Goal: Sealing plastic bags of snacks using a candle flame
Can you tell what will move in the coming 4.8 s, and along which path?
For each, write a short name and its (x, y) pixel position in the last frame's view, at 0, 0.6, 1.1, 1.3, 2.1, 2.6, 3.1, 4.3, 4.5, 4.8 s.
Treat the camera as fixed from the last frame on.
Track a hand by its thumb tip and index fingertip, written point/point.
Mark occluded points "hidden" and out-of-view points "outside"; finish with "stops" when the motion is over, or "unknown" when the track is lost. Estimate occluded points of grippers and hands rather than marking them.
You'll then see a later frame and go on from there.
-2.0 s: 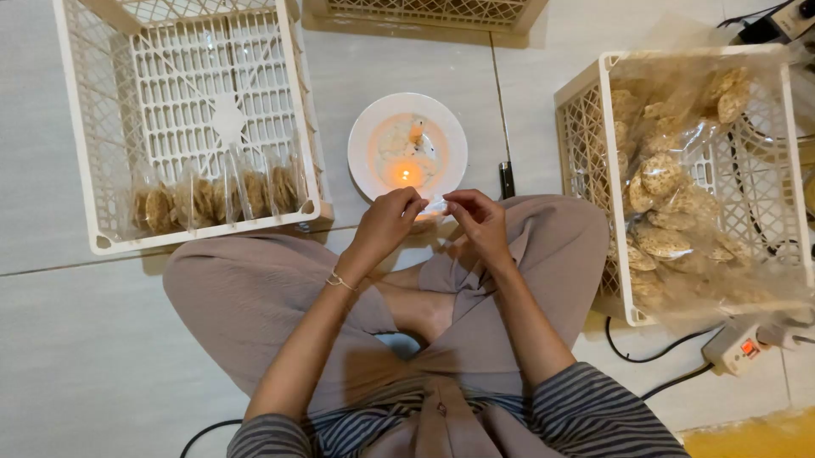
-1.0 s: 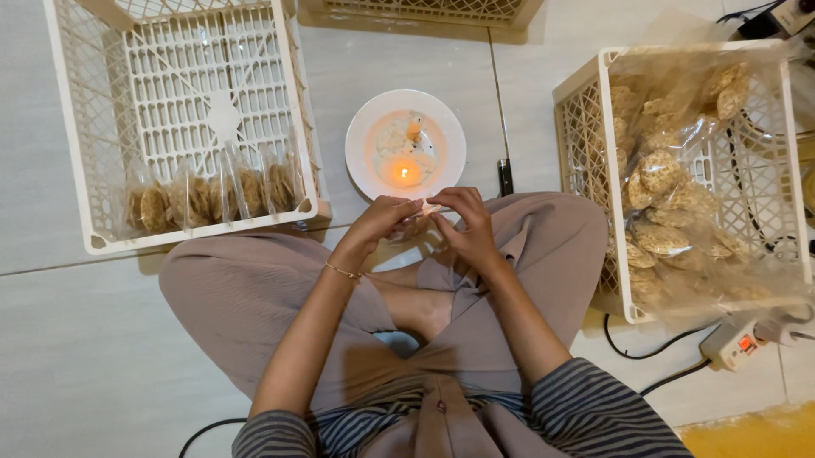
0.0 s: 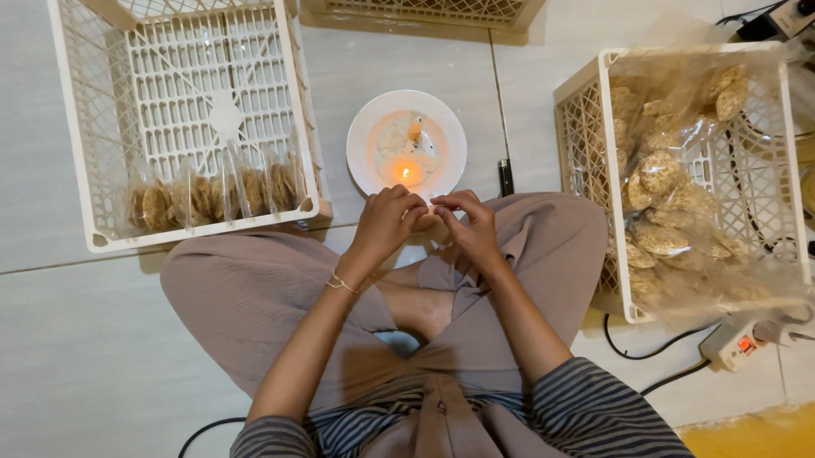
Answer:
left hand: (423, 213)/(424, 210) (425, 208)/(424, 207) (426, 207)/(425, 210) (424, 207)/(425, 207) (401, 195)/(395, 182) (396, 190)/(396, 189) (396, 193)/(397, 197) (393, 205)/(392, 188) stops
right hand: (435, 207)/(433, 199) (440, 206)/(437, 200) (435, 204)/(432, 200) (440, 199)/(434, 200) (445, 189)/(439, 191) stops

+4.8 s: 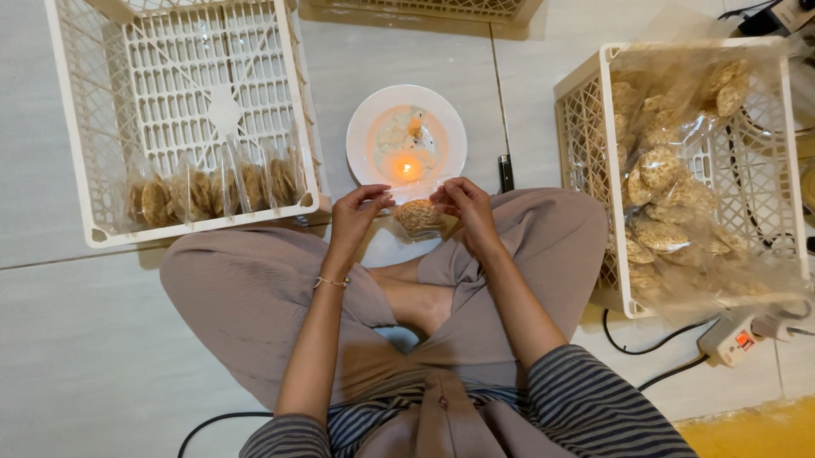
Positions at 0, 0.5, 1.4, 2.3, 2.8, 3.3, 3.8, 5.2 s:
right hand: (445, 183)/(439, 187) (442, 184)/(437, 186) (438, 183)/(433, 187) (436, 184)/(434, 190) (422, 193)/(425, 190) (416, 192)/(421, 190) (431, 186)/(428, 190) (426, 186)/(426, 184)

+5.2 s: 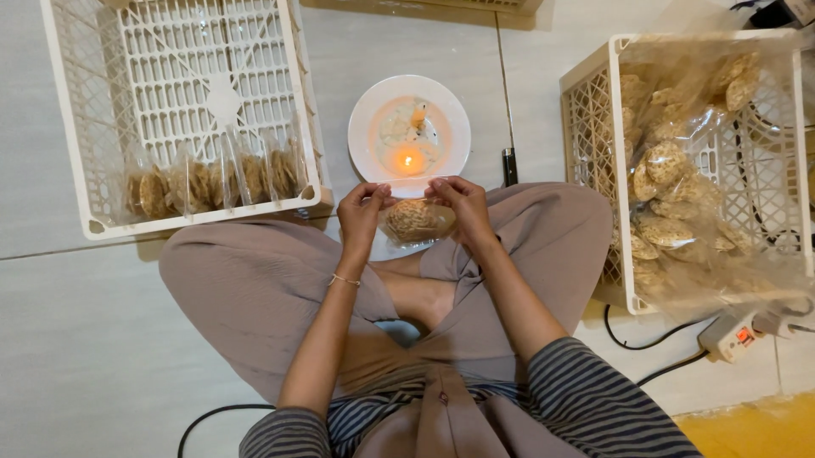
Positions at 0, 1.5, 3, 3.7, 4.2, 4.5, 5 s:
left hand: (388, 187)/(387, 189) (373, 185)/(374, 189) (368, 185)/(369, 192) (370, 182)/(371, 190) (372, 182)/(373, 189) (373, 179)/(374, 187) (377, 178)/(377, 185)

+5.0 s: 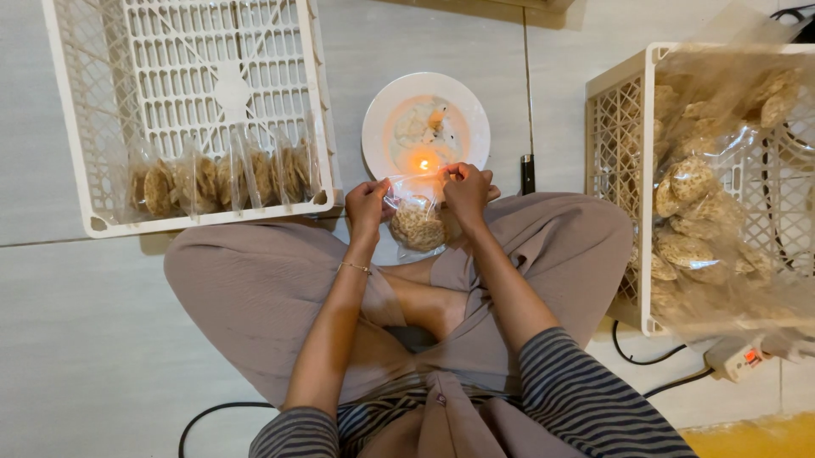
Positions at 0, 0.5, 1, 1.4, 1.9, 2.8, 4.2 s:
left hand: (387, 180)/(387, 187) (385, 179)/(385, 186) (387, 175)/(387, 182) (383, 180)/(383, 186) (385, 181)/(386, 185) (396, 185)/(395, 188) (418, 195)/(409, 175)
right hand: (443, 175)/(443, 178) (441, 174)/(443, 177) (443, 174)/(444, 176) (439, 174)/(442, 176) (441, 178)/(442, 173) (447, 183)/(453, 164) (420, 194)/(420, 190)

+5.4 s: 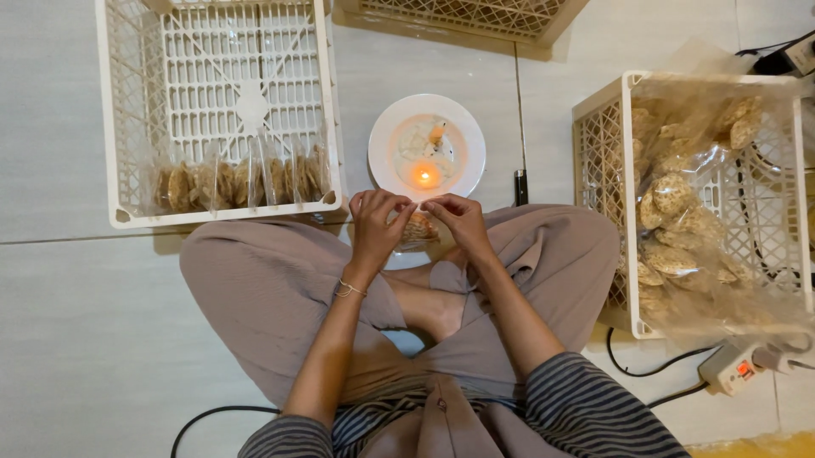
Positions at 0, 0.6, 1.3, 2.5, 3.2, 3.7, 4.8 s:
clear plastic bag of round snacks: (418, 226) (408, 228) (374, 235) (354, 247) (365, 249) (369, 248) (419, 220)
left hand: (415, 207)/(410, 205) (407, 209)/(402, 210) (375, 228)/(371, 226) (353, 244)/(348, 242) (367, 245)/(363, 244) (368, 242)/(364, 242) (423, 202)/(418, 197)
right hand: (424, 203)/(425, 199) (426, 202)/(428, 186) (395, 218)/(397, 191) (371, 239)/(364, 231) (376, 242)/(371, 237) (382, 240)/(375, 223) (438, 198)/(436, 201)

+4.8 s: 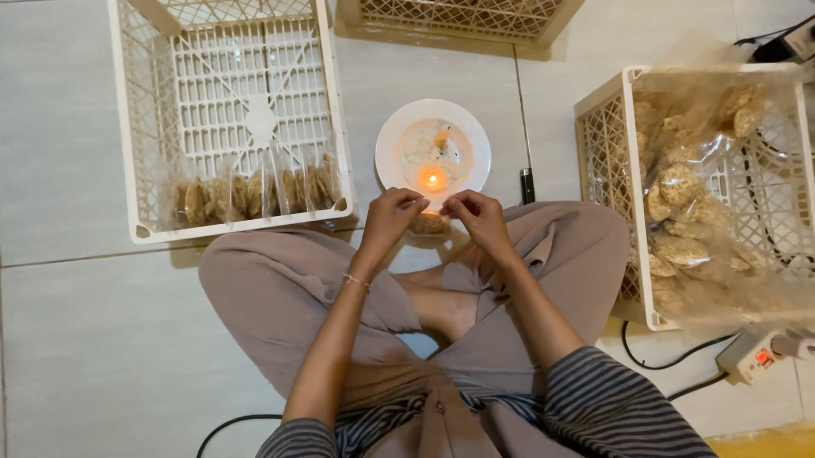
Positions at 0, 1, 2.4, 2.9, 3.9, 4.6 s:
clear plastic bag of round snacks: (428, 221) (427, 222) (416, 230) stops
left hand: (430, 204)/(425, 200) (404, 189)/(406, 190) (392, 189)/(390, 193) (391, 187)/(390, 192) (391, 185)/(388, 189) (398, 185)/(396, 187)

